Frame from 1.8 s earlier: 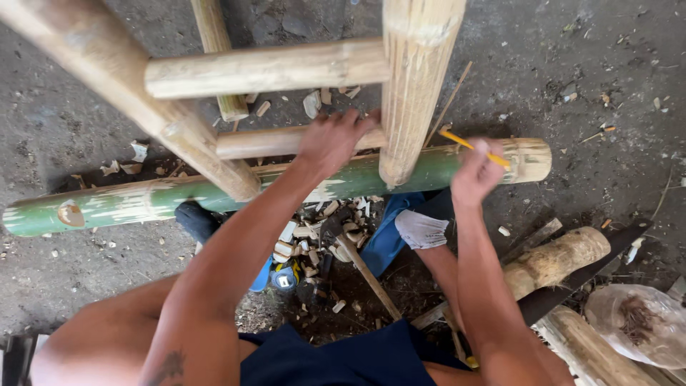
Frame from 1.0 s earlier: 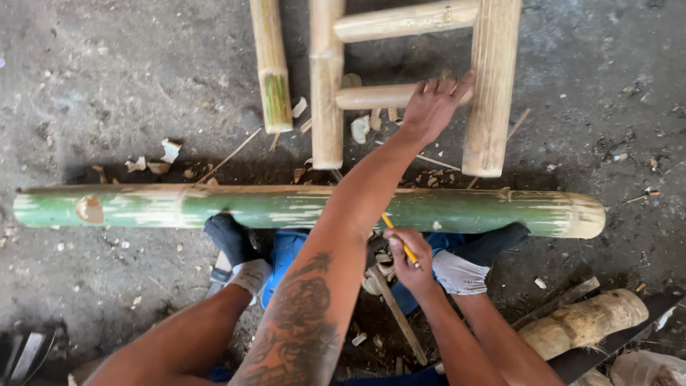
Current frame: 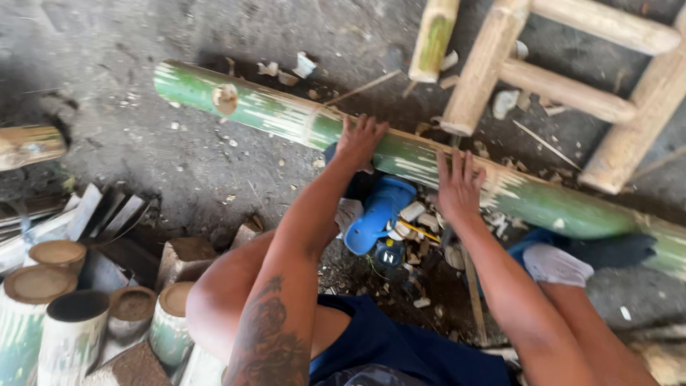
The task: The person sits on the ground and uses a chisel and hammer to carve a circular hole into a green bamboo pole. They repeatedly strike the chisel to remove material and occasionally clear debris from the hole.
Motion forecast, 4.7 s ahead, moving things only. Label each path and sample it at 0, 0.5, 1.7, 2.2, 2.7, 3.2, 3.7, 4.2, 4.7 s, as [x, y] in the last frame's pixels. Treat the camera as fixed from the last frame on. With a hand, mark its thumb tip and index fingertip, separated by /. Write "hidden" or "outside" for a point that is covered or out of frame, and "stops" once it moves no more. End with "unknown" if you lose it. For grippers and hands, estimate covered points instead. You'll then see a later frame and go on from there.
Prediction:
long green bamboo pole with a round hole: [423, 162] [446, 173] [464, 165] stops
wooden-handled chisel: [308, 199] [308, 199] [334, 140] [427, 116] [417, 131] [419, 132] [425, 138] [403, 140] [396, 137]
claw hammer with wooden handle: [471, 281] [471, 281] [471, 281] [474, 255] [504, 235] [524, 175] [456, 132] [323, 73] [246, 54]
left hand: [370, 173]/[386, 122] [402, 190]/[416, 138] [335, 154]/[331, 129] [445, 102]/[441, 89] [429, 116]/[426, 108] [438, 122]/[435, 115] [444, 131]/[443, 124] [424, 127]/[420, 118] [421, 127]/[413, 113]
right hand: [433, 199]/[442, 152] [473, 205]/[482, 156] [427, 169]/[430, 168] [458, 242]/[474, 230] [487, 208]/[499, 190] [510, 178]/[521, 168] [477, 140]/[493, 97] [399, 110]/[421, 88] [353, 91]/[376, 74]

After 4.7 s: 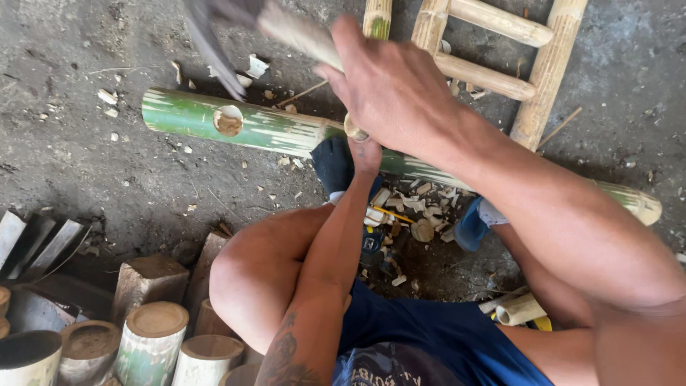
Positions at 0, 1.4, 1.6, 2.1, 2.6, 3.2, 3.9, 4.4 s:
wooden-handled chisel: [362, 133] [369, 137] [368, 131] [384, 107] [391, 122] [462, 119] [476, 137] [499, 150]
claw hammer with wooden handle: [295, 34] [397, 123] [426, 123] [462, 183] [475, 193] [482, 197] [592, 182] outside
left hand: [379, 124]/[371, 113] [388, 125]/[382, 116] [378, 121]/[372, 114] [395, 84]/[395, 86] [401, 104]/[391, 94] [487, 119]/[480, 91] [492, 149]/[496, 117] [502, 166]/[515, 134]
right hand: [346, 81]/[362, 68] [408, 130]/[407, 115] [430, 147]/[436, 139] [443, 185]/[446, 195] [453, 189]/[454, 199] [457, 193]/[460, 203] [541, 193]/[544, 187] [599, 211]/[609, 205]

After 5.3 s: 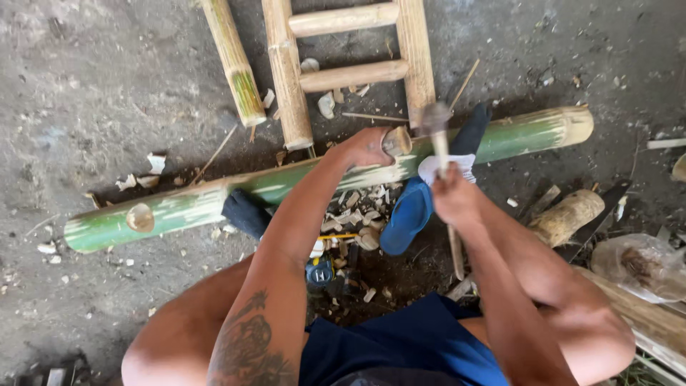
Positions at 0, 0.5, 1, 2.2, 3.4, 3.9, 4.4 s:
wooden-handled chisel: [387, 146] [387, 146] [386, 154] [374, 168] [378, 141] [376, 126] [298, 125]
claw hammer with wooden handle: [443, 172] [431, 183] [422, 188] [424, 156] [402, 170] [405, 164] [401, 150]
left hand: [391, 166]/[395, 136] [390, 169]/[395, 140] [388, 169]/[393, 143] [392, 184]/[392, 154] [399, 155]/[393, 123] [401, 137]/[390, 113] [304, 118]/[288, 98]
right hand: [438, 177]/[442, 165] [433, 181]/[434, 178] [420, 194]/[424, 188] [413, 165]/[417, 162] [389, 158]/[391, 146] [395, 154]/[396, 144] [394, 154]/[401, 146]

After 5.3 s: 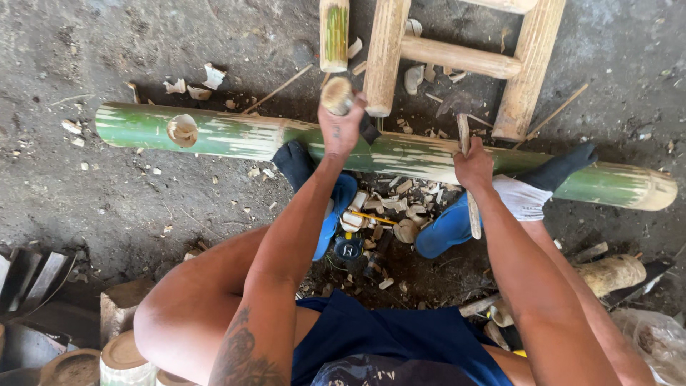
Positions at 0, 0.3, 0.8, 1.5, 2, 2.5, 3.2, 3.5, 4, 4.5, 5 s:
wooden-handled chisel: [349, 112] [363, 119] [338, 130] [340, 116] [345, 116] [349, 114] [435, 88] [415, 101] [423, 99] [440, 123] [466, 133]
claw hammer with wooden handle: [466, 155] [460, 91] [309, 97] [270, 5] outside [419, 114] [457, 194] [455, 196] [460, 193] [645, 167] outside
left hand: [365, 98]/[358, 93] [378, 109]/[371, 102] [356, 116]/[350, 107] [360, 109]/[353, 99] [363, 105]/[355, 94] [361, 105]/[360, 100] [461, 94]/[450, 75] [444, 93]/[431, 73] [448, 98]/[442, 79] [461, 134]/[464, 100] [476, 150]/[483, 110]
right hand: [458, 152]/[467, 144] [461, 121]/[462, 97] [368, 124]/[364, 112] [315, 74]/[309, 31] [322, 45]/[309, 6] [425, 142]/[431, 132] [446, 196]/[448, 192] [445, 198]/[446, 194] [449, 198]/[450, 195] [586, 174]/[610, 160] [583, 183]/[600, 174]

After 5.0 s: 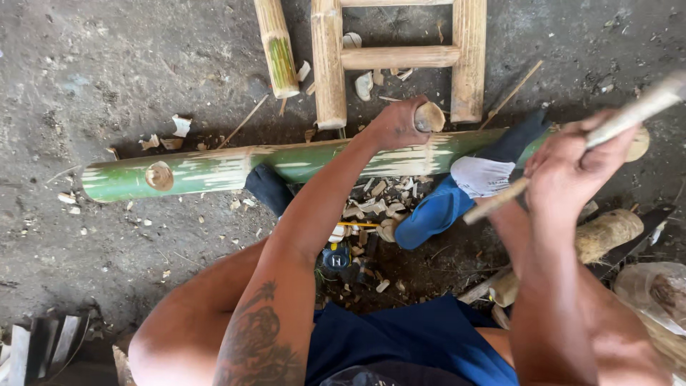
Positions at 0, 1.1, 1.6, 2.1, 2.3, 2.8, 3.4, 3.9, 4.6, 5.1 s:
wooden-handled chisel: [415, 123] [406, 127] [392, 120] [402, 144] [401, 114] [377, 93] [397, 122] [362, 89] [288, 148] [295, 145]
claw hammer with wooden handle: [616, 123] [448, 166] [468, 194] [461, 198] [462, 192] [456, 197] [449, 195] [435, 195] [424, 195] [346, 117]
left hand: [428, 137]/[426, 98] [413, 147]/[419, 118] [406, 127]/[402, 93] [415, 144]/[418, 123] [416, 120]/[409, 91] [399, 103]/[386, 80] [417, 135]/[418, 108] [378, 82]/[356, 43] [293, 134]/[285, 133] [303, 132]/[291, 128]
right hand: [523, 146]/[534, 134] [441, 174]/[446, 168] [460, 203]/[462, 198] [452, 205]/[454, 200] [452, 202]/[455, 198] [447, 203]/[448, 199] [436, 204]/[439, 199] [424, 202]/[426, 196] [415, 203]/[415, 199] [360, 156]/[358, 130]

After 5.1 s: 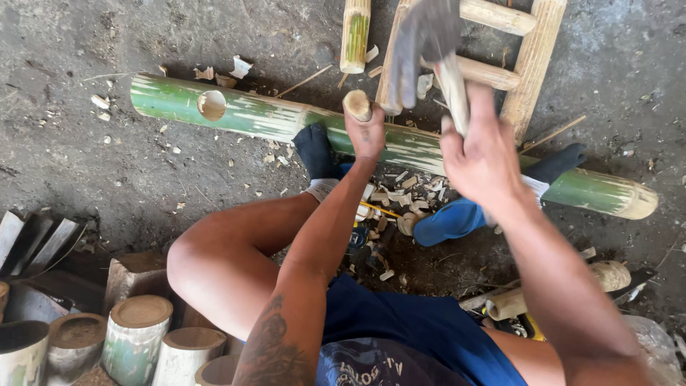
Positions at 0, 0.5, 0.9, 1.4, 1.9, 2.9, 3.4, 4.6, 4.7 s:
wooden-handled chisel: [362, 115] [359, 116] [359, 117] [362, 131] [367, 135] [472, 125] [479, 138] [478, 151] [469, 150]
claw hammer with wooden handle: [453, 91] [335, 59] [359, 106] [364, 121] [390, 131] [498, 214] [519, 209] [588, 227] [491, 199]
left hand: [375, 104]/[364, 98] [373, 104]/[366, 100] [378, 112]/[370, 106] [382, 119]/[372, 109] [383, 123]/[377, 115] [492, 136]/[491, 94] [481, 157]/[501, 117] [474, 171]/[501, 134] [474, 176]/[496, 144]
right hand: [453, 132]/[459, 107] [387, 101]/[385, 71] [390, 121]/[387, 101] [394, 132]/[391, 116] [414, 153]/[418, 134] [487, 212]/[491, 208] [503, 213]/[509, 211] [521, 208]/[537, 201] [495, 209]/[510, 201]

